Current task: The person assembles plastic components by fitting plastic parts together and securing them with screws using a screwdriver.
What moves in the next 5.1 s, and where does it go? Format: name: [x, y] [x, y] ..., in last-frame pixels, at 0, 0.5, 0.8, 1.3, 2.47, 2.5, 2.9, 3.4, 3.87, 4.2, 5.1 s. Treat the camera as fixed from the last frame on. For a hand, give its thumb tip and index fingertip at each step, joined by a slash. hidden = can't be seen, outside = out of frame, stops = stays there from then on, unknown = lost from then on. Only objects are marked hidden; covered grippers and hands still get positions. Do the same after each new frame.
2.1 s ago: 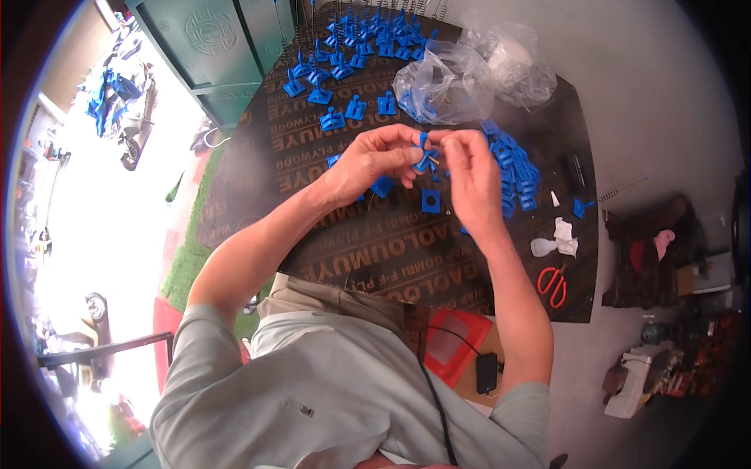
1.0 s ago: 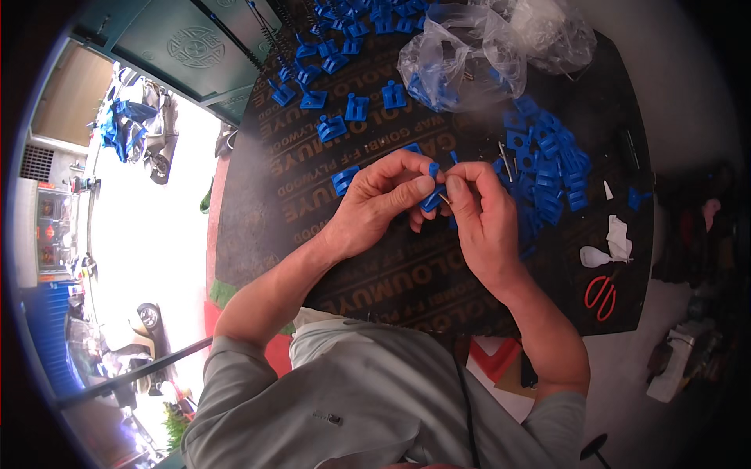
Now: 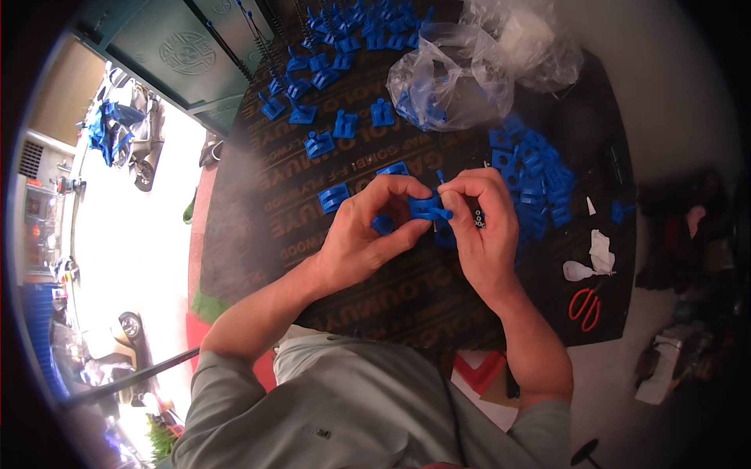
blue plastic bracket with pivot peg: [426, 208] [430, 218] [431, 214] [429, 210] [442, 192] [438, 194] [423, 179] [406, 159] [410, 163] [410, 164] [419, 200]
small metal screw: [431, 234] [429, 253] [429, 253] [429, 253] [457, 339] [452, 337] [435, 291] [445, 275] [454, 260] [452, 258] [445, 204]
left hand: [420, 231]/[418, 192] [427, 239]/[420, 198] [428, 233]/[426, 198] [426, 228]/[430, 192] [431, 206]/[435, 177] [430, 207]/[434, 179] [418, 192]/[419, 164] [401, 171]/[403, 148] [405, 175]/[409, 153] [406, 175]/[408, 153] [418, 215]/[418, 183]
right hand: [446, 194]/[450, 190] [440, 211]/[442, 204] [440, 206]/[443, 201] [440, 202]/[447, 199] [460, 356]/[472, 342] [456, 353]/[467, 342] [441, 325]/[447, 304] [436, 287]/[450, 266] [455, 269]/[465, 254] [450, 269]/[462, 257] [419, 212]/[433, 191]

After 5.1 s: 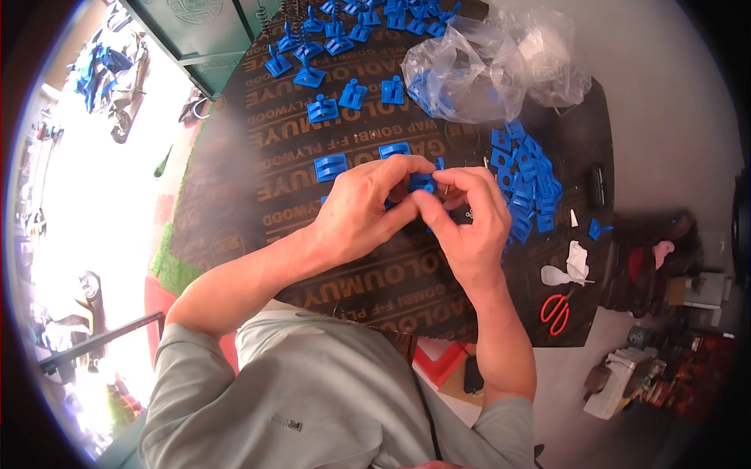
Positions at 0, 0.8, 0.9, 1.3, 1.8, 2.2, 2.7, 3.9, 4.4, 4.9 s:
blue plastic bracket with pivot peg: [422, 183] [433, 178] [433, 179] [431, 185] [438, 181] [436, 174] [431, 181] [421, 158] stops
small metal screw: [447, 191] hidden hidden hidden hidden hidden hidden [435, 177] [434, 176] [427, 177]
left hand: [418, 197]/[424, 166] [423, 189]/[430, 163] [423, 188]/[430, 163] [423, 193]/[432, 171] [412, 171]/[433, 167] [415, 173]/[430, 161] [427, 191]/[434, 170] [406, 162]/[414, 147] [413, 170]/[415, 153] [403, 158]/[409, 154]
right hand: [421, 195]/[440, 177] [470, 175]/[454, 174] [469, 175]/[455, 173] [452, 181]/[452, 180] [474, 170]/[461, 168] [464, 176]/[459, 167] [453, 183]/[457, 169] [435, 193]/[438, 175] stops

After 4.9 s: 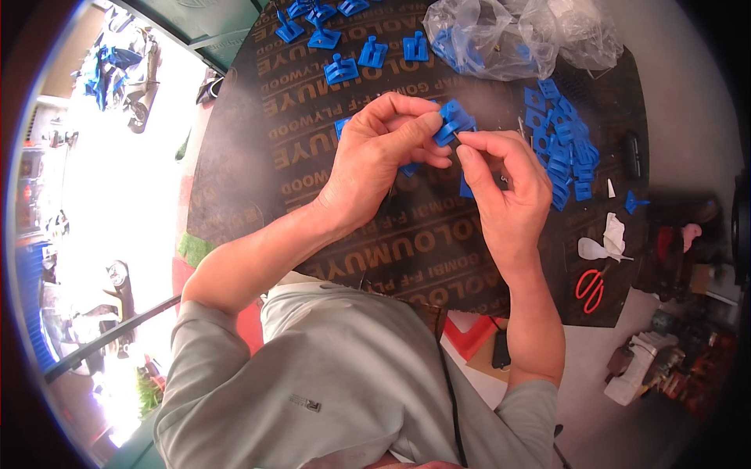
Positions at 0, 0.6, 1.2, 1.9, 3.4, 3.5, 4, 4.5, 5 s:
blue plastic bracket with pivot peg: [453, 122] [451, 120] [450, 123] [454, 130] [459, 135] [461, 139] [466, 150] stops
small metal screw: [456, 137] [455, 139] [455, 136] hidden [466, 151] [467, 155] [471, 165] [470, 167] hidden
left hand: [429, 116]/[436, 113] [430, 117]/[432, 112] [426, 118]/[430, 116] [437, 126]/[441, 119] [466, 165]/[455, 122] [465, 169]/[457, 125] [467, 182]/[466, 135] [464, 183]/[467, 137] [459, 169]/[463, 135]
right hand: [464, 151]/[468, 140] [461, 149]/[464, 140] [461, 148]/[463, 140] [458, 154]/[463, 120] [476, 146]/[475, 135] [477, 147]/[479, 138] [482, 145]/[489, 144] [478, 147]/[488, 145] [475, 149]/[484, 143]

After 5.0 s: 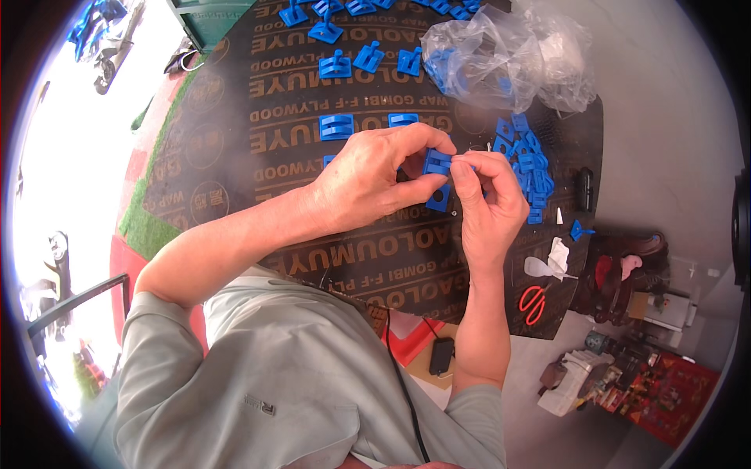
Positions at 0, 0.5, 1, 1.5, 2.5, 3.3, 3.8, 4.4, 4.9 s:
blue plastic bracket with pivot peg: [438, 163] [445, 157] [440, 158] [449, 165] [445, 141] [455, 152] [455, 159] [444, 139] [443, 147]
left hand: [434, 182]/[442, 151] [440, 175]/[448, 146] [438, 177]/[445, 145] [444, 185]/[451, 152] [438, 149]/[437, 136] [437, 132]/[439, 142] [443, 144]/[440, 144] [432, 152]/[442, 130] [436, 166]/[443, 135]
right hand: [451, 166]/[459, 162] [460, 171]/[464, 149] [459, 164]/[459, 153] [465, 164]/[462, 159] [447, 159]/[453, 134] [471, 158]/[467, 134] [474, 158]/[471, 147] [449, 158]/[462, 149] [450, 167]/[459, 155]

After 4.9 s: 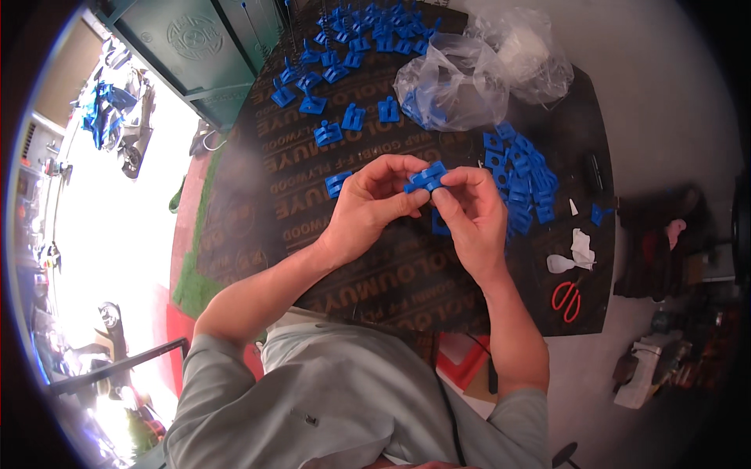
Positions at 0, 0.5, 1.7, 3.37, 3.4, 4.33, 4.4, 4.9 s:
blue plastic bracket with pivot peg: [427, 178] [432, 190] [431, 183] [388, 139] stops
small metal screw: hidden hidden [436, 198] [395, 150] stops
blue-handled screwdriver: hidden [484, 187] [484, 187] [440, 188] stops
left hand: [423, 196]/[426, 168] [417, 210]/[420, 174] [422, 206]/[419, 177] [386, 154]/[382, 136] stops
right hand: [437, 194]/[444, 181] [436, 209]/[453, 191] [440, 208]/[453, 190] [445, 203]/[456, 187] [445, 203]/[456, 187] [446, 199]/[456, 183] [447, 197]/[458, 181] [458, 203]/[466, 189]

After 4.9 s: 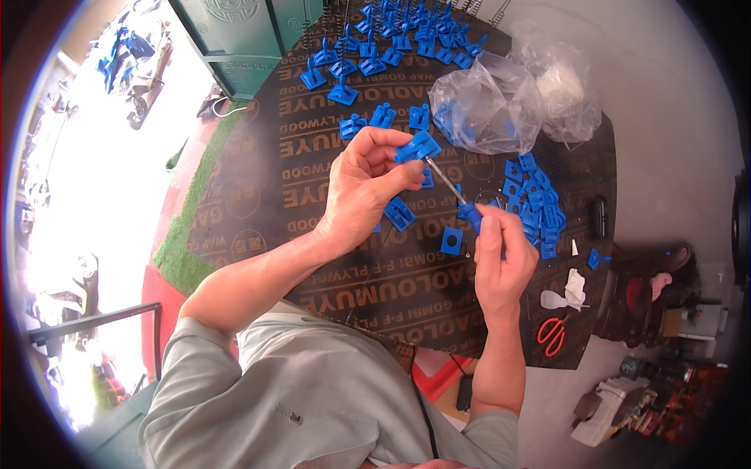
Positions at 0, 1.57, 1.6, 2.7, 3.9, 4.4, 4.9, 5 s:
blue plastic bracket with pivot peg: [419, 148] [420, 136] [422, 136] [409, 140] stops
small metal screw: [425, 158] hidden hidden [417, 150] stops
blue-handled screwdriver: [464, 204] [471, 193] [474, 193] [458, 195] stops
left hand: [416, 165]/[408, 143] [417, 156]/[410, 135] [418, 157]/[411, 135] [406, 155]/[400, 135] stops
right hand: [474, 226]/[484, 214] [485, 217]/[490, 205] [485, 217]/[490, 206] [470, 220]/[485, 206] [470, 219]/[484, 203] stops

